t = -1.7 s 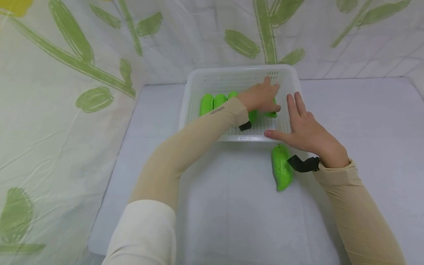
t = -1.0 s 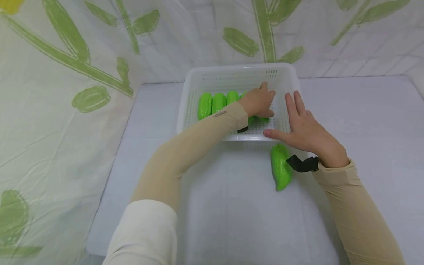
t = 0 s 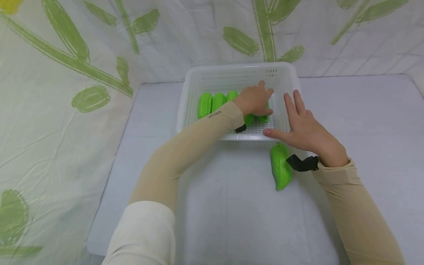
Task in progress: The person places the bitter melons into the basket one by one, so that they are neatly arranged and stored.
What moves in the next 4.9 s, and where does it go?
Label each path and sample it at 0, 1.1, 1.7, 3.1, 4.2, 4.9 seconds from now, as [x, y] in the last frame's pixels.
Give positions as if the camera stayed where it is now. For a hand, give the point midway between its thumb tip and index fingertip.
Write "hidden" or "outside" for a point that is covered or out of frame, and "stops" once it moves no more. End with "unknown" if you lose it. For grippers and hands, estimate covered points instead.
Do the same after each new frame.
left hand: [270, 101] [267, 85] [243, 98] [201, 116] unknown
right hand: [275, 113] [274, 113] [274, 113] [274, 114] [277, 113] [295, 135]

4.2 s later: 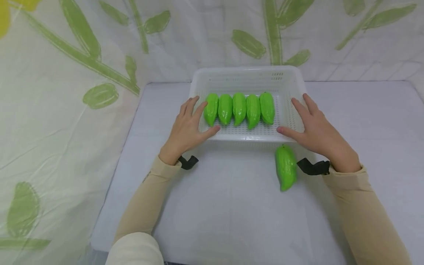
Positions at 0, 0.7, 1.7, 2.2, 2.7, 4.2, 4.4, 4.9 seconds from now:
right hand: [285, 115] [303, 136] [278, 161] [274, 162] [274, 162] [275, 163] [272, 166] [273, 170]

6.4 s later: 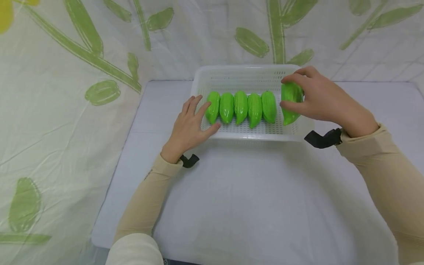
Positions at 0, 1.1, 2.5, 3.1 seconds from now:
green bitter melon: [291, 102] [281, 106] [283, 109] [283, 109]
right hand: [279, 93] [270, 98] [268, 94] [276, 99]

